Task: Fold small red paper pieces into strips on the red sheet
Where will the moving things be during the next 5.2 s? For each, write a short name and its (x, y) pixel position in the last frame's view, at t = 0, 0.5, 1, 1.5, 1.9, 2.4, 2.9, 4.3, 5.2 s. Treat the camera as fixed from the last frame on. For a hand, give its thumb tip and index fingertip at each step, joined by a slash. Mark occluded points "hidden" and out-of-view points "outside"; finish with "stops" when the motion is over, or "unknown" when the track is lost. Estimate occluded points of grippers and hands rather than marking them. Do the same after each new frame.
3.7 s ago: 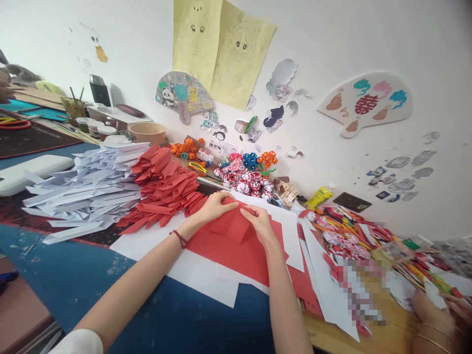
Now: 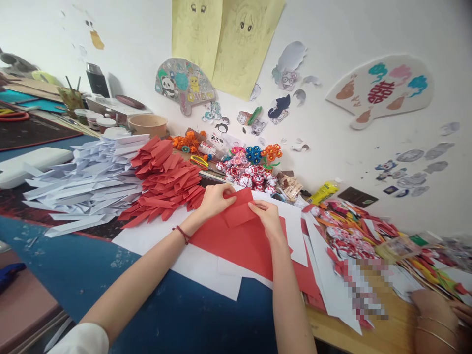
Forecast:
small red paper piece: (239, 208) (238, 225) (234, 225) (237, 224) (242, 220) (242, 218) (245, 217) (245, 201) (246, 197)
left hand: (234, 198)/(236, 195) (239, 202)/(239, 202) (241, 204)/(240, 205) (243, 201)/(244, 203) (242, 201)/(243, 200) (241, 199)/(241, 200) (242, 198)/(241, 198) (242, 197)/(238, 197) (243, 196)/(239, 200)
right hand: (249, 203)/(248, 202) (244, 206)/(240, 206) (244, 206)/(240, 208) (246, 203)/(243, 205) (248, 202)/(245, 201) stops

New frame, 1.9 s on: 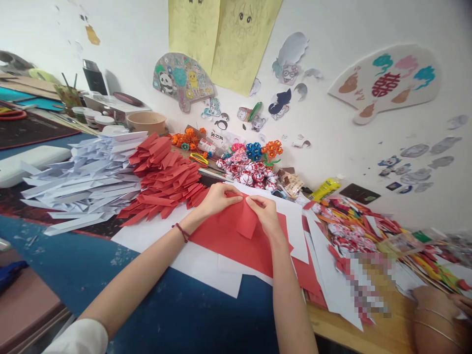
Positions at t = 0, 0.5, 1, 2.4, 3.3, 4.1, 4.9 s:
small red paper piece: (242, 217) (243, 215) (246, 214) (245, 198) (247, 195) (246, 192) (249, 190)

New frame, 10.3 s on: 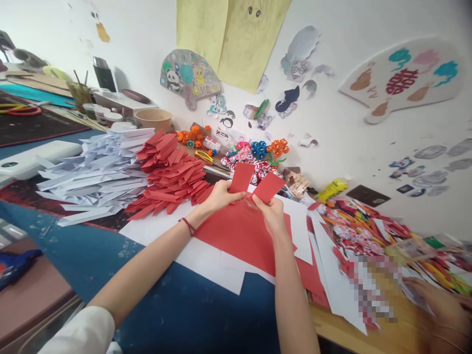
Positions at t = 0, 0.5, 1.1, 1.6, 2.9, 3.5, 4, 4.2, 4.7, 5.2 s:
small red paper piece: (268, 188) (267, 189) (262, 192) (252, 192) (261, 209) (252, 206) (250, 203) (251, 198) (248, 197) (245, 201)
small red paper piece: (241, 179) (240, 182) (245, 188) (233, 186) (231, 190) hidden hidden hidden hidden hidden
left hand: (246, 194)/(241, 196) (245, 190)/(237, 199) (249, 196)/(240, 202) (243, 192)/(236, 196) (226, 185)/(227, 186) (248, 195)/(244, 196) (247, 190)/(247, 193) (248, 188)/(249, 191) (250, 195)/(247, 194) (251, 193)/(248, 195)
right hand: (255, 196)/(252, 194) (258, 194)/(253, 197) (261, 194)/(246, 203) (248, 199)/(243, 203) (266, 207)/(272, 206) (263, 195)/(272, 182) (253, 197)/(252, 200) (258, 195)/(255, 196) (265, 191)/(254, 195) (256, 195)/(254, 202)

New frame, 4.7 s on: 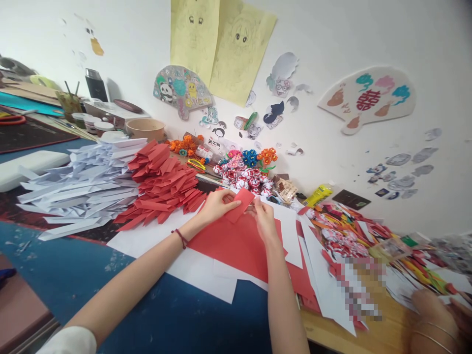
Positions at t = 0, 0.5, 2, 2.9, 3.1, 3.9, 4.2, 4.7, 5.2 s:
small red paper piece: (240, 205) (237, 208) (235, 215) (238, 216) (237, 215) (242, 210) (247, 204) (249, 201) (239, 207)
left hand: (242, 202)/(238, 201) (242, 200)/(239, 202) (239, 196)/(236, 201) (239, 196)/(233, 206) (239, 197)/(231, 206) (242, 203)/(227, 211) (243, 205)/(229, 212) (240, 199)/(236, 209) (236, 198)/(236, 203)
right hand: (255, 198)/(245, 203) (247, 203)/(246, 209) (243, 207)/(243, 215) (245, 208)/(246, 216) (244, 208)/(246, 215) (249, 204)/(250, 212) (255, 201)/(254, 208) (259, 199)/(258, 204) (243, 207)/(240, 208)

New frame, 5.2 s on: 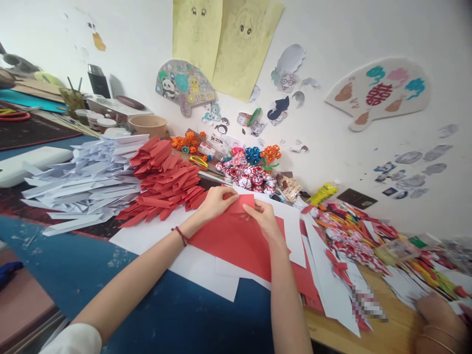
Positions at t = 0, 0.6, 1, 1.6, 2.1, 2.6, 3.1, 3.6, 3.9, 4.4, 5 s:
small red paper piece: (242, 205) (243, 206) (251, 210) (253, 204) (244, 217) (240, 213) hidden hidden hidden hidden hidden
small red paper piece: (225, 188) (225, 188) (225, 188) (225, 188) (225, 188) (225, 188) (224, 194) (236, 203) (241, 199) (236, 197) (244, 197)
left hand: (239, 196)/(239, 200) (239, 207)/(238, 208) (238, 206)/(239, 208) (235, 196)/(236, 197) (239, 200)/(235, 205) (237, 196)/(236, 202) (223, 179)/(224, 185) (233, 188)/(232, 194) (242, 193)/(238, 197) (240, 194)/(231, 200) (230, 190)/(225, 196)
right hand: (246, 205)/(243, 206) (244, 206)/(240, 208) (258, 202)/(252, 204) (268, 199)/(265, 200) (246, 209)/(244, 208) (250, 213)/(250, 218) (259, 212)/(259, 217) (235, 210)/(239, 192) (241, 205)/(245, 190) (242, 204)/(241, 194) (257, 199)/(251, 193)

